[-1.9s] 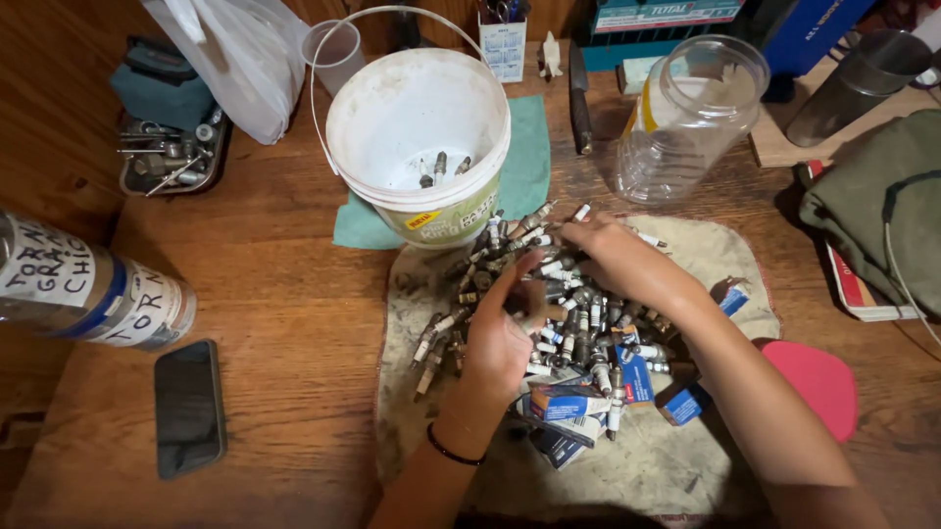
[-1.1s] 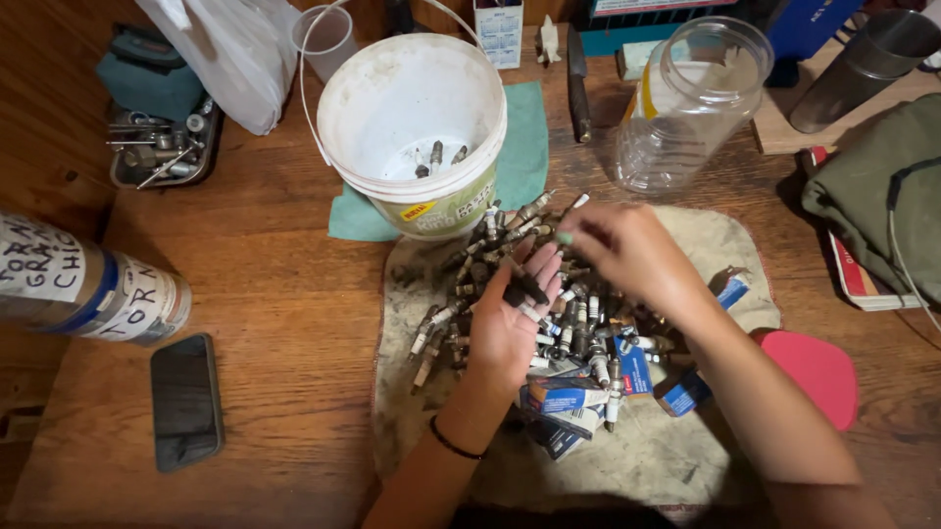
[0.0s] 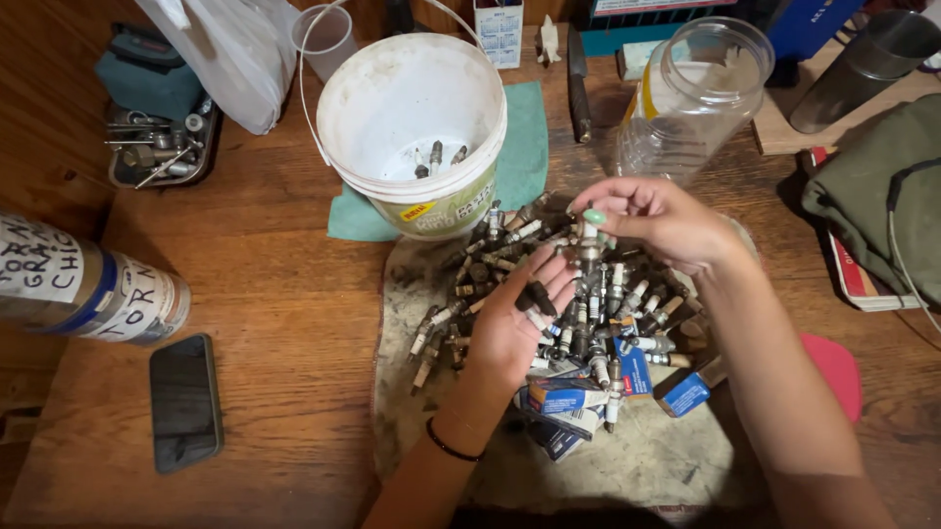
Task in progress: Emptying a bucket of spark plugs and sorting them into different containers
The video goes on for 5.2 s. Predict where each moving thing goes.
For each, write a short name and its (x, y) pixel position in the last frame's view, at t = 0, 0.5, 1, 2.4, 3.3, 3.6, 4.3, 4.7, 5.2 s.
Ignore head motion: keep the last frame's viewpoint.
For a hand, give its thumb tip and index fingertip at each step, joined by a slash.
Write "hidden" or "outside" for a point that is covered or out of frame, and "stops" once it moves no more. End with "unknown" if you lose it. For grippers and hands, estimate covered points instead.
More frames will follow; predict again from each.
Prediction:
dark-tipped spark plug: (540, 295) (559, 302) (559, 289) hidden hidden hidden hidden hidden hidden
white spark plug: (590, 242) (590, 286) (574, 296) hidden hidden hidden hidden hidden hidden
rusty brown spark plug: hidden hidden hidden hidden (555, 294) (545, 296) (516, 294) (505, 308) (533, 314)
left hand: (528, 264)/(548, 243) (507, 253)/(578, 258) (538, 269)/(567, 269) (517, 134)/(514, 109) (555, 305)/(567, 299) (536, 283)/(581, 283) (489, 258)/(537, 257) (503, 266)/(537, 261) (524, 276)/(561, 264)
right hand: (593, 218)/(576, 201) (595, 260)/(558, 223) (615, 256)/(587, 216) (550, 312)/(552, 313) (566, 284)/(557, 271) (596, 248)/(588, 232) (605, 284)/(585, 269) (568, 360)/(551, 345) (573, 281)/(567, 256)

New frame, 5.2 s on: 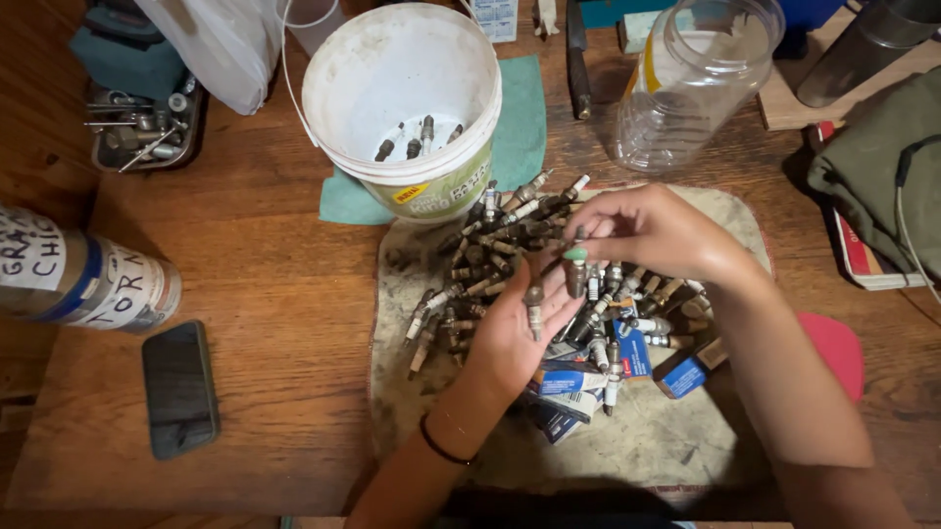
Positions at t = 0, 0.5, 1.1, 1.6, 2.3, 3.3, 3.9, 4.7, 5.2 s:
rusty brown spark plug: (534, 300) (533, 311) (527, 319) (520, 320) (541, 326) (547, 314) (549, 313) (450, 85) hidden
grey spark plug: (578, 264) (550, 280) (541, 288) (535, 294) (562, 307) (568, 300) (572, 303) (469, 89) hidden
thin dark glow plug: hidden hidden hidden hidden (578, 285) (603, 250) hidden hidden hidden
left hand: (525, 260)/(562, 248) (532, 264)/(561, 253) (545, 273)/(555, 265) (534, 262)/(548, 267) (568, 278)/(583, 266) (549, 268)/(588, 264) (578, 296)/(594, 268) (480, 101)/(484, 49) (433, 115)/(433, 123)
right hand: (575, 265)/(569, 239) (589, 286)/(583, 287) (574, 319)/(588, 314) (601, 273)/(596, 284) (612, 196)/(616, 239) (632, 232)/(621, 217) (714, 48)/(700, 56) (724, 10)/(718, 17) (597, 294)/(582, 283)

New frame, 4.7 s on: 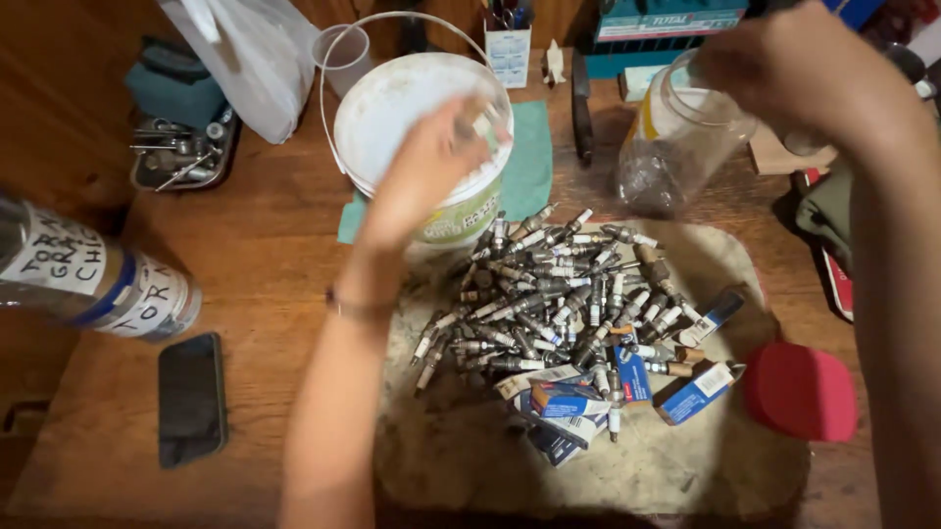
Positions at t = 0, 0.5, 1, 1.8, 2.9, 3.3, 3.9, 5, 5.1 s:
grey spark plug: hidden hidden hidden (581, 300) (543, 325) (521, 315) (531, 321) stops
stained spark plug: hidden hidden hidden hidden (558, 278) (534, 300) (543, 302) (544, 311) (551, 314)
long spark plug: hidden hidden hidden hidden hidden hidden (580, 251) (553, 297) (559, 301)
left hand: (497, 138)/(501, 94) (449, 149)/(448, 157) (499, 106)/(502, 66) (558, 270)/(589, 283) (498, 284)/(560, 266) (482, 278)/(535, 259) (493, 280)/(550, 265) (495, 282)/(555, 269) (502, 282)/(563, 273)
right hand: (712, 69)/(707, 74) (599, 318)/(584, 308) (572, 310)/(572, 312) (601, 266)/(600, 262) (565, 294)/(565, 279) (570, 301)/(564, 278) (607, 273)/(611, 258) (614, 266)/(611, 257) (632, 263)/(629, 253)

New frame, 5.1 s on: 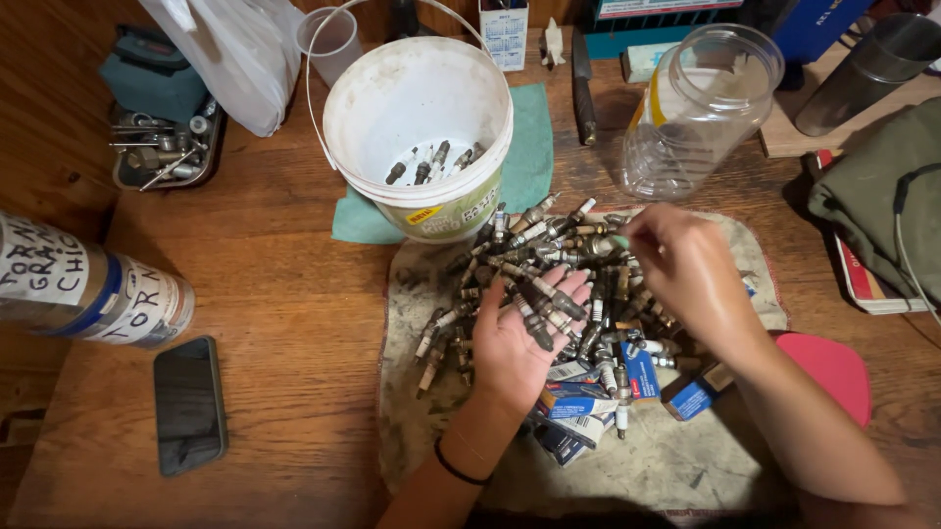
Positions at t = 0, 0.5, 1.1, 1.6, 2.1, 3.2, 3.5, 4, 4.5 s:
white spark plug: (600, 247) (569, 284) hidden hidden hidden hidden hidden hidden hidden
blue-marked spark plug: hidden hidden hidden hidden hidden (533, 300) (525, 298) (551, 311) (549, 308)
left hand: (496, 279)/(559, 267) (494, 278)/(551, 264) (426, 66)/(430, 27) (422, 156)/(411, 166) (504, 180)/(517, 145) (501, 260)/(560, 242) (499, 260)/(548, 240) (527, 269)/(581, 268) (516, 269)/(586, 265)
right hand: (631, 257)/(628, 246) (608, 298)/(600, 297) (644, 276)/(637, 277) (607, 307)/(556, 311) (562, 322)/(585, 335) (596, 329)/(580, 319) (597, 333)/(581, 337) (587, 300)/(565, 300) (619, 276)/(606, 265)

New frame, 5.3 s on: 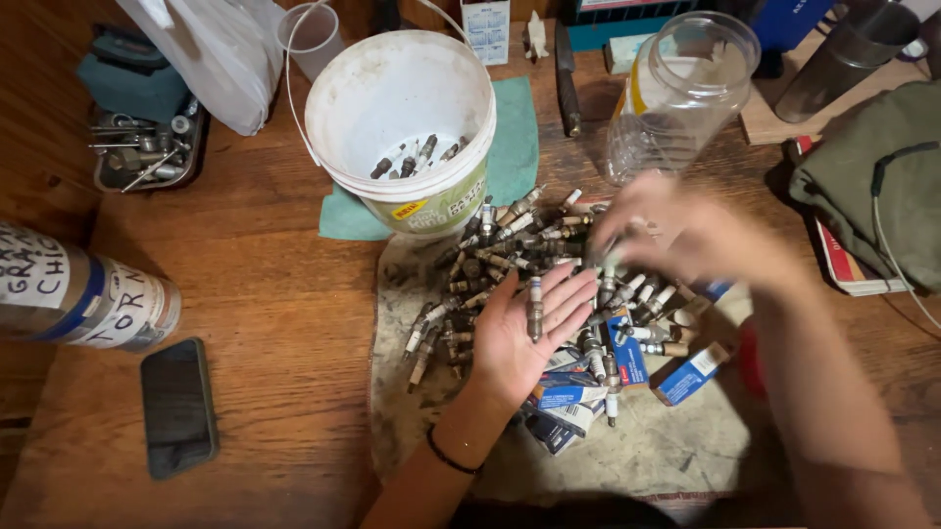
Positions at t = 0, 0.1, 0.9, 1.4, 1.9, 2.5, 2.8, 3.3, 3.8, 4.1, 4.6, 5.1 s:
left hand: (516, 275)/(573, 269) (516, 272)/(574, 265) (474, 176)/(501, 155) (429, 125)/(409, 94) (532, 236)/(539, 186) (512, 282)/(538, 265) (516, 289)/(541, 271) (497, 279)/(545, 270) (484, 276)/(547, 266) (480, 278)/(545, 269) (488, 283)/(548, 274) (488, 284)/(538, 274)
right hand: (611, 260)/(599, 250) (679, 117)/(678, 84) (696, 41)/(693, 40) (575, 244)/(572, 243) (544, 289)/(537, 282) (559, 305)/(563, 297) (577, 256)/(577, 241) (596, 266)/(604, 249) (599, 273)/(600, 261) (568, 272)/(564, 265) (601, 268)/(603, 263) (578, 307)/(574, 296)

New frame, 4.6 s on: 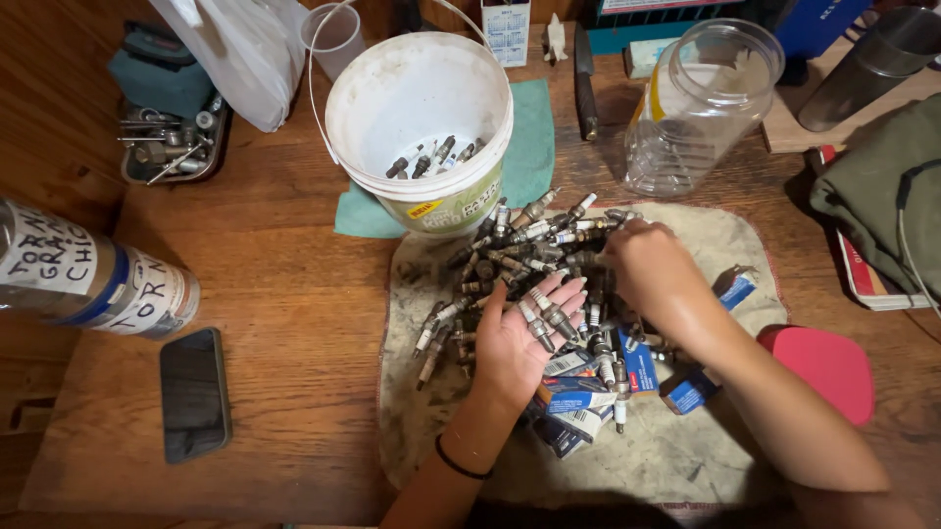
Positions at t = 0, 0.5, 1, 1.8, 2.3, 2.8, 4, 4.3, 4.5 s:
white spark plug: hidden hidden hidden hidden hidden hidden hidden (578, 255) (552, 285)
left hand: (500, 281)/(559, 275) (500, 283)/(550, 275) (501, 283)/(560, 273) (453, 117)/(471, 53) (433, 134)/(443, 115) (497, 277)/(529, 291) (500, 258)/(558, 245) (497, 265)/(543, 243) (501, 262)/(551, 247)
right hand: (613, 271)/(615, 265) (588, 308)/(585, 297) (663, 331)/(632, 301) (657, 314)/(647, 268) (668, 316)/(650, 265) (663, 302)/(654, 259) (607, 241)/(595, 241) (583, 254)/(571, 220) (551, 271)/(540, 241)

